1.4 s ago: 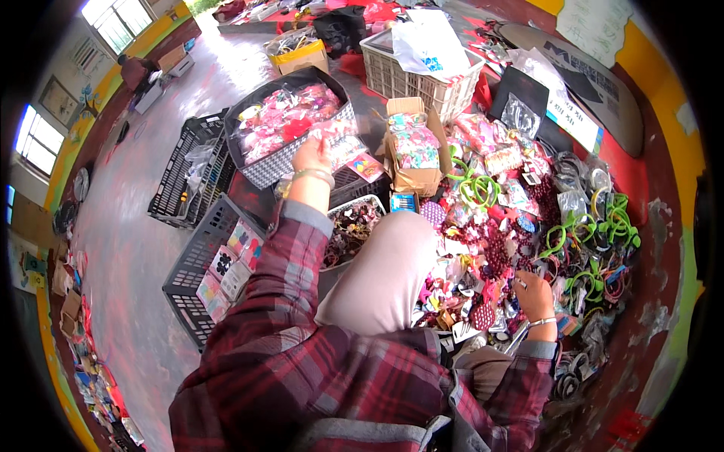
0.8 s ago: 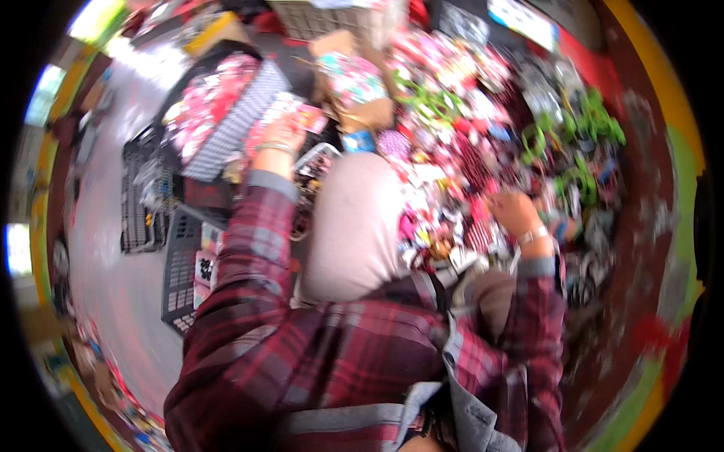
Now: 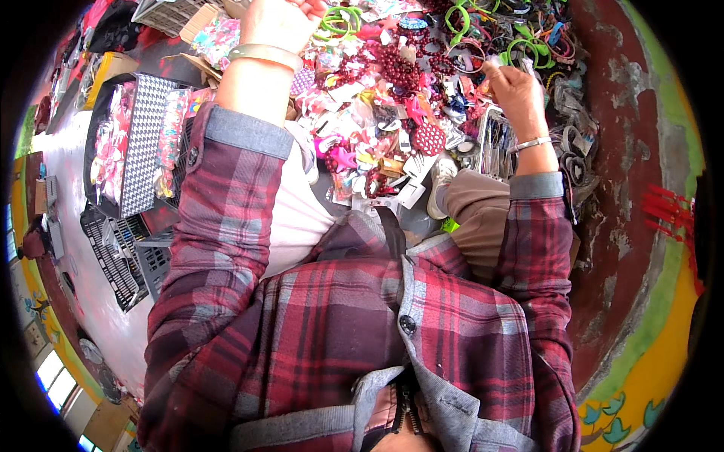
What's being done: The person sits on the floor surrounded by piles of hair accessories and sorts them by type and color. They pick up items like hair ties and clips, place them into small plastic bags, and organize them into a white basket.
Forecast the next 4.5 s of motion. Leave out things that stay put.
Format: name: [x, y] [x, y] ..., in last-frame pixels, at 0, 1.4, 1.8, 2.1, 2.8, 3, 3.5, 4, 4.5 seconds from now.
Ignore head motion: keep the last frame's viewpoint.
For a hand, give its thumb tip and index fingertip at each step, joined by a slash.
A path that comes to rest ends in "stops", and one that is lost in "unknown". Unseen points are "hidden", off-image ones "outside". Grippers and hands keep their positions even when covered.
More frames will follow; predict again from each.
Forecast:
pink feather hair clip: [327, 147] [327, 147] [327, 147] [325, 136] [353, 28] outside outside [395, 24] [408, 31]
left hand: outside outside outside/[298, 4] outside/[300, 1] outside outside [424, 27]/[434, 27] [421, 57]/[434, 45] [430, 58]/[438, 51]
right hand: [484, 65]/[493, 84] [422, 114]/[420, 105] [342, 145]/[347, 139] [344, 147]/[348, 147] [410, 59]/[411, 59] [448, 52]/[453, 48] [465, 60]/[469, 52] [461, 44]/[458, 39] [444, 52]/[442, 45]

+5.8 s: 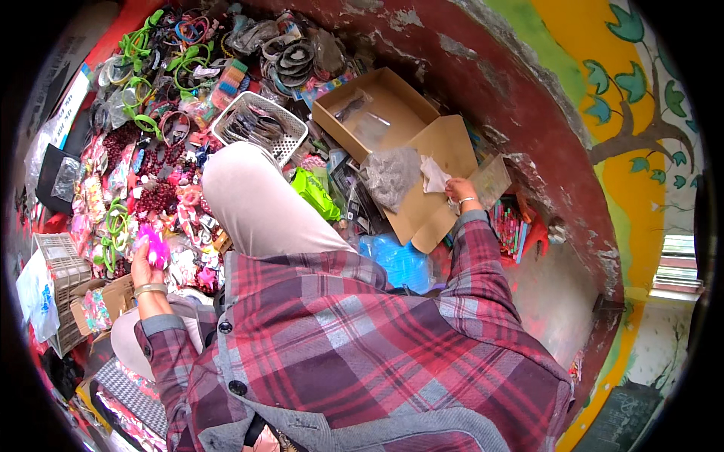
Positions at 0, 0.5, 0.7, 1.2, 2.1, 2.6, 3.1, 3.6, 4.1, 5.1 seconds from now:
pink feather hair clip: [154, 247] [155, 270] [158, 272] [163, 279] [155, 251] [113, 240] [91, 274] [87, 258] [88, 258] [109, 238]
small clear plastic bag: [371, 131] [371, 131] [368, 129] [369, 124] [400, 92] [132, 141] [60, 202] [70, 206] [77, 199] [84, 202]
left hand: [144, 241]/[147, 235] [151, 265]/[154, 262] [153, 268]/[156, 266] [157, 275]/[159, 273] [147, 250]/[146, 240] [111, 238]/[111, 214] [75, 239]/[89, 202] [75, 234]/[83, 214] [74, 238]/[81, 218] [109, 221]/[94, 210]
right hand: [446, 181]/[445, 182] [381, 134]/[385, 127] [364, 139]/[373, 128] [364, 140]/[365, 141] [407, 86]/[405, 86] [158, 99]/[156, 110] [91, 140]/[86, 155] [104, 149]/[105, 160] [103, 166]/[104, 172] [101, 186]/[100, 197]

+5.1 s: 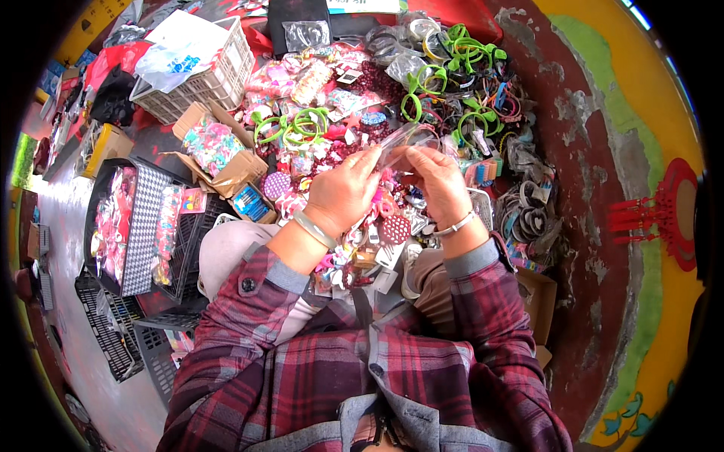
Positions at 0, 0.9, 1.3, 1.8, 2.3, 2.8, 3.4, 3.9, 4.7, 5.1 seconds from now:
pink feather hair clip: [377, 199] [358, 211] [368, 205] [365, 185] [375, 202] [368, 186] [369, 204] [365, 189] [379, 207] [384, 213]
small clear plastic bag: [400, 145] [390, 173] [385, 168] [383, 153] [383, 151] [382, 154] [391, 158] [377, 139] [388, 155] [388, 154]
left hand: [377, 176]/[379, 148] [371, 183]/[373, 187] [372, 181]/[367, 164] [362, 161]/[360, 137] [382, 174]/[380, 162] [369, 159]/[364, 142] [385, 171]/[389, 170] [366, 153]/[369, 158] [383, 179]/[376, 186] [389, 188]/[380, 192]
right hand: [413, 152]/[397, 152] [407, 170]/[411, 132] [401, 179]/[397, 181] [411, 158]/[403, 158] [397, 158]/[395, 160] [410, 158]/[407, 155] [391, 173]/[387, 141] [396, 155]/[392, 142] [398, 167]/[395, 163] [396, 170]/[401, 168]

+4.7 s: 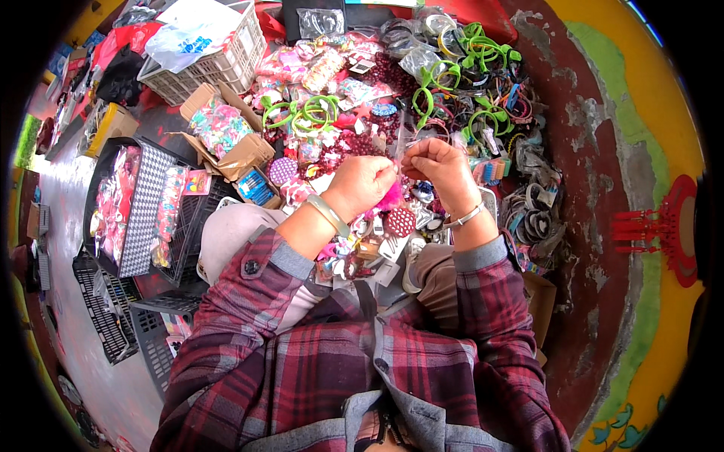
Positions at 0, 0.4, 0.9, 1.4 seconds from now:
pink feather hair clip: [390, 197] [395, 203] [384, 173] [379, 176]
small clear plastic bag: [403, 145] [402, 144] [401, 163] [394, 166]
left hand: [396, 169]/[387, 176] [402, 179]/[392, 182] [402, 174]/[392, 152] [386, 178]/[382, 172]
right hand: [412, 158]/[409, 153] [410, 161]/[414, 159] [410, 170]/[417, 153] [401, 176]/[408, 173]

